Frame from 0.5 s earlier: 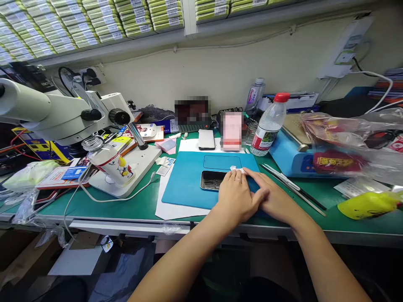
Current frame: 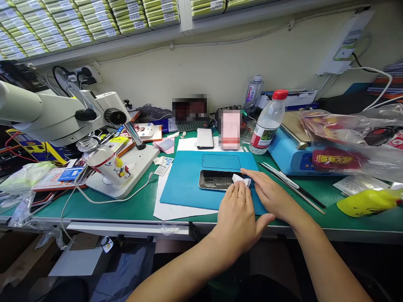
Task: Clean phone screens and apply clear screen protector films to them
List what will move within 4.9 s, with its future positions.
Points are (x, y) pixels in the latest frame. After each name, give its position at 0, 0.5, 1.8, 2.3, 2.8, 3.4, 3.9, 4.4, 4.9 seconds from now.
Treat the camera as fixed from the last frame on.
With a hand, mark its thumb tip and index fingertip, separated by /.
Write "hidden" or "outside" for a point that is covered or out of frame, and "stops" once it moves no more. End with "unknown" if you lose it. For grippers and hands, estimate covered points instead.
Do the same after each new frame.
small white cleaning wipe: (241, 180) (205, 180) (238, 176) (202, 179) (221, 174) (221, 168) (202, 174) (237, 170) (206, 172)
left hand: (275, 214)/(249, 184) (218, 204)/(212, 182) (263, 206)/(245, 181) (211, 205)/(208, 183) (241, 199)/(229, 177) (240, 188)/(227, 169) (221, 201)/(210, 178) (270, 196)/(246, 169) (218, 192)/(213, 174)
right hand: (253, 181)/(239, 171) (248, 181)/(239, 170) (242, 191)/(240, 168) (240, 194)/(240, 168) (240, 195)/(240, 168) (241, 193)/(241, 168) (240, 193)/(241, 168) (246, 190)/(244, 168) (241, 190)/(242, 168)

